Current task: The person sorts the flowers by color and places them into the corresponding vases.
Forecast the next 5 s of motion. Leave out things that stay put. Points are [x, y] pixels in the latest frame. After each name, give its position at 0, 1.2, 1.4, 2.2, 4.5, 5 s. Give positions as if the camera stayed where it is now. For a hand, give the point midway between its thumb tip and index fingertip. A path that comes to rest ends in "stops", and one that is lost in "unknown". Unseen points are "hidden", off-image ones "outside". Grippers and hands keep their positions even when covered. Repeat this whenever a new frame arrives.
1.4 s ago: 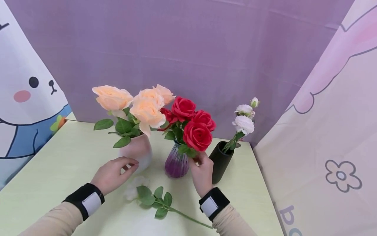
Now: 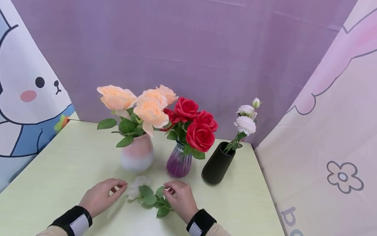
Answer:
white rose with leafy stem: [157, 200] [157, 205] [157, 205] [166, 187] [277, 121] [256, 131]
left hand: [126, 183] [127, 192] [130, 192] [133, 186] [155, 165] [159, 171]

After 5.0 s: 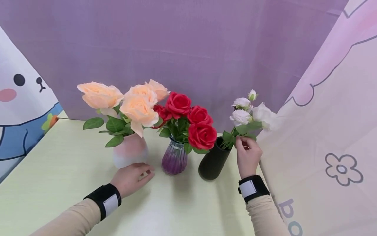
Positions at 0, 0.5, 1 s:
white rose with leafy stem: [252, 127] [240, 131] hidden
right hand: [234, 137] [225, 142] unknown

